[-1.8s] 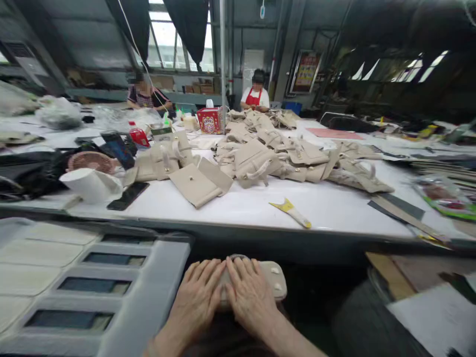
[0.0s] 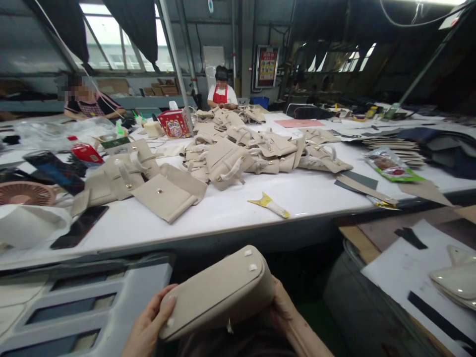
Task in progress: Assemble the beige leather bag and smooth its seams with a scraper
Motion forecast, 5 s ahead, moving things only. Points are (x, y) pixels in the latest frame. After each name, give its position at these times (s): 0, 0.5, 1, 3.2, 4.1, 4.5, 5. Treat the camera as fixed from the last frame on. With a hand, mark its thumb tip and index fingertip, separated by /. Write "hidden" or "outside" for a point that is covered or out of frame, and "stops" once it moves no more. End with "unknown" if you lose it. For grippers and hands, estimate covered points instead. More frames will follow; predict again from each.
beige leather bag: (217, 295) (218, 287) (216, 289) outside outside outside outside
left hand: (175, 291)/(176, 286) (172, 291)/(175, 286) (168, 295)/(175, 287) outside/(98, 331) outside/(112, 339) outside/(111, 345) outside/(98, 354)
right hand: (255, 280)/(255, 273) (256, 285)/(256, 281) (271, 280)/(259, 280) outside/(138, 347) outside outside (142, 332)/(154, 351)

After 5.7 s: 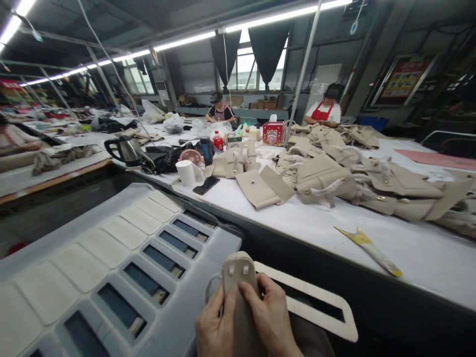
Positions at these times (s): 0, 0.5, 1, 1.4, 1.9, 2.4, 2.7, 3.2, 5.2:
beige leather bag: (242, 307) (241, 303) (237, 302) (237, 302) (238, 300) (240, 299) (243, 297) (243, 301) (199, 310)
left hand: (234, 291)/(232, 279) (229, 275)/(230, 269) (225, 270)/(230, 264) (225, 272)/(230, 267) (228, 272)/(232, 269) (233, 267)/(238, 268) (234, 268)/(238, 266) (234, 267)/(234, 267) unknown
right hand: (243, 281)/(246, 292) (247, 278)/(248, 293) (245, 280)/(245, 294) (244, 281)/(244, 295) (245, 281)/(243, 295) (247, 279)/(245, 289) (249, 279)/(251, 293) (248, 276)/(250, 292) (212, 310)/(218, 309)

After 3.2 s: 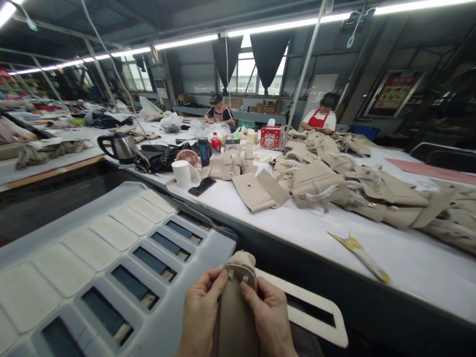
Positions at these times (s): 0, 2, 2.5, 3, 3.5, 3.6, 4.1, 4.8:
beige leather bag: (237, 307) (190, 317) (204, 310) (210, 310) (206, 320) (209, 319) (219, 319) (217, 320)
right hand: (242, 282)/(244, 298) (205, 317)/(210, 315) (218, 299)/(224, 314) (222, 290)/(231, 313) (222, 291)/(221, 296) (222, 292)/(221, 299) (225, 303)/(228, 302) (219, 297)/(226, 298)

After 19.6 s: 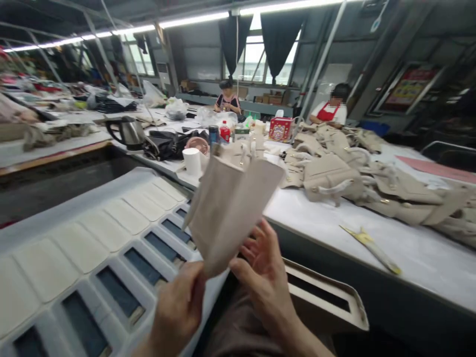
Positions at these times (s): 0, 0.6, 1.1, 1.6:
beige leather bag: (320, 302) (307, 297) (297, 291) (302, 289)
cream slotted oval frame: (320, 290) (294, 286) (285, 282) (278, 283)
beige leather pocket insert with oval panel: (229, 208) (331, 240) (325, 251) (308, 270)
left hand: (205, 279)/(205, 271) (250, 253)/(257, 253) (254, 258)/(268, 263) (255, 257)/(266, 258)
right hand: (229, 263)/(249, 228) (351, 271)/(380, 227) (346, 272)/(377, 239) (329, 294)/(311, 251)

